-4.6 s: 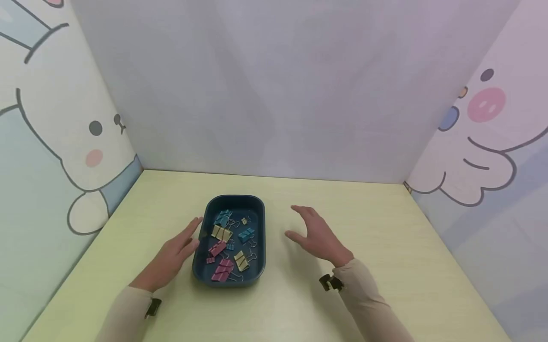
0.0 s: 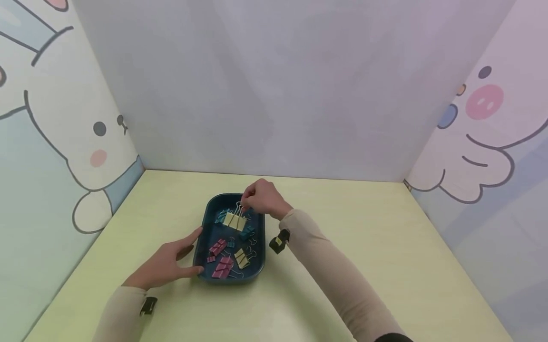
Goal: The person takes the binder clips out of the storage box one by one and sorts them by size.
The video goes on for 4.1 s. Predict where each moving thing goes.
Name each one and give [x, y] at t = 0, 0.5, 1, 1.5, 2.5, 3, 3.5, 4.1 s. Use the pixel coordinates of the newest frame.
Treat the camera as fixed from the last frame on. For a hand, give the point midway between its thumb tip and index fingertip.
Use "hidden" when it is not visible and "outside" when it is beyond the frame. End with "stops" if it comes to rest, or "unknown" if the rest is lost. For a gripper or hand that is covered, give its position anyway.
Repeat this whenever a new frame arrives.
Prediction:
large yellow binder clip: [235, 221] [257, 216] [280, 220] [287, 227] stops
right hand: [241, 206] [264, 202] [285, 209] [291, 215] [290, 209] [286, 205] [270, 208] [245, 228]

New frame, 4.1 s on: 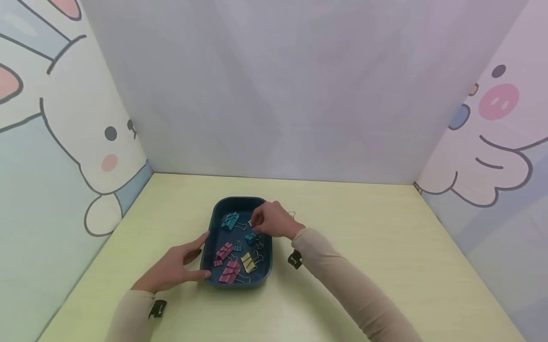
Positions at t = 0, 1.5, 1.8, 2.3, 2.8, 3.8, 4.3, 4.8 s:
medium blue binder clip: [253, 237] [254, 237] [255, 236] [255, 234] [258, 226] [283, 228] [292, 244] [290, 248]
right hand: [251, 231] [255, 232] [254, 230] [254, 227] [259, 220] [290, 228] [297, 245] [296, 250]

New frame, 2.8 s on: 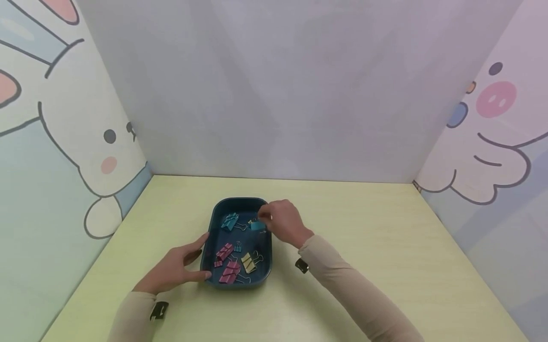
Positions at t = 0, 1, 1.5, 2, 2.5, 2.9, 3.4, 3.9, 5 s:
medium blue binder clip: [258, 226] [283, 228] [291, 244] [289, 248] [294, 250] stops
right hand: [258, 221] [290, 228] [296, 245] [295, 250] [294, 241] [292, 240] [291, 233] [280, 230] [237, 211]

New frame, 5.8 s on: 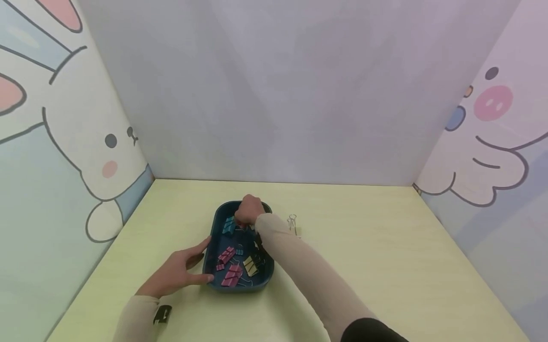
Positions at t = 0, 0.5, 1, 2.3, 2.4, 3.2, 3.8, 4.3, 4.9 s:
large blue binder clip: [230, 225] [228, 228] [234, 229] [267, 226] [270, 226] [305, 230] [318, 235] stops
right hand: [237, 224] [235, 222] [236, 216] [266, 211] [269, 211] [307, 217] [318, 222] [317, 213] [293, 223]

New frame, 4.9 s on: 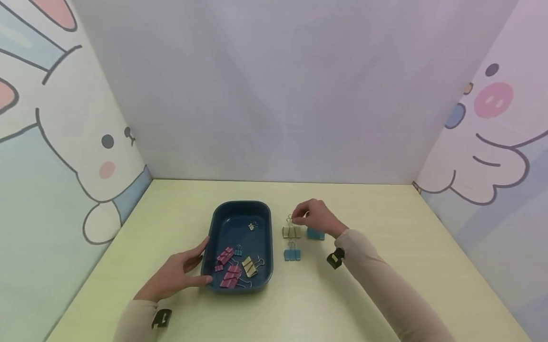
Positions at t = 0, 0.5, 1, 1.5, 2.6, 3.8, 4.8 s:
medium yellow binder clip: [249, 267] [249, 267] [249, 267] [251, 270] [248, 256] [288, 248] [313, 253]
right hand: [292, 223] [258, 249] [252, 260] [250, 260] [253, 249] [288, 239] [313, 246]

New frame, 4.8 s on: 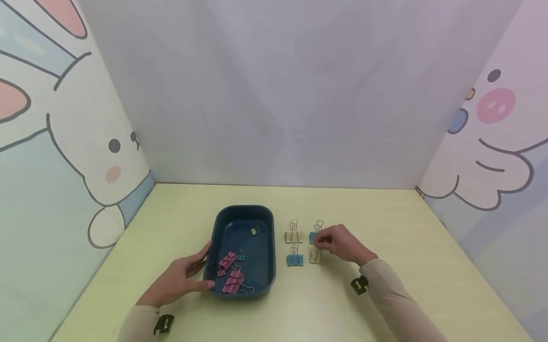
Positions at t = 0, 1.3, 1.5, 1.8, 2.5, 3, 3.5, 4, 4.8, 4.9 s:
small blue binder clip: [241, 257] [241, 257] [241, 257] [241, 257] [241, 257] [241, 257] [239, 256] [240, 250] [263, 249] [270, 250]
right hand: [317, 251] [260, 245] [249, 244] [237, 240] [225, 241] [235, 249] [234, 251] [236, 246] [260, 246] [268, 246]

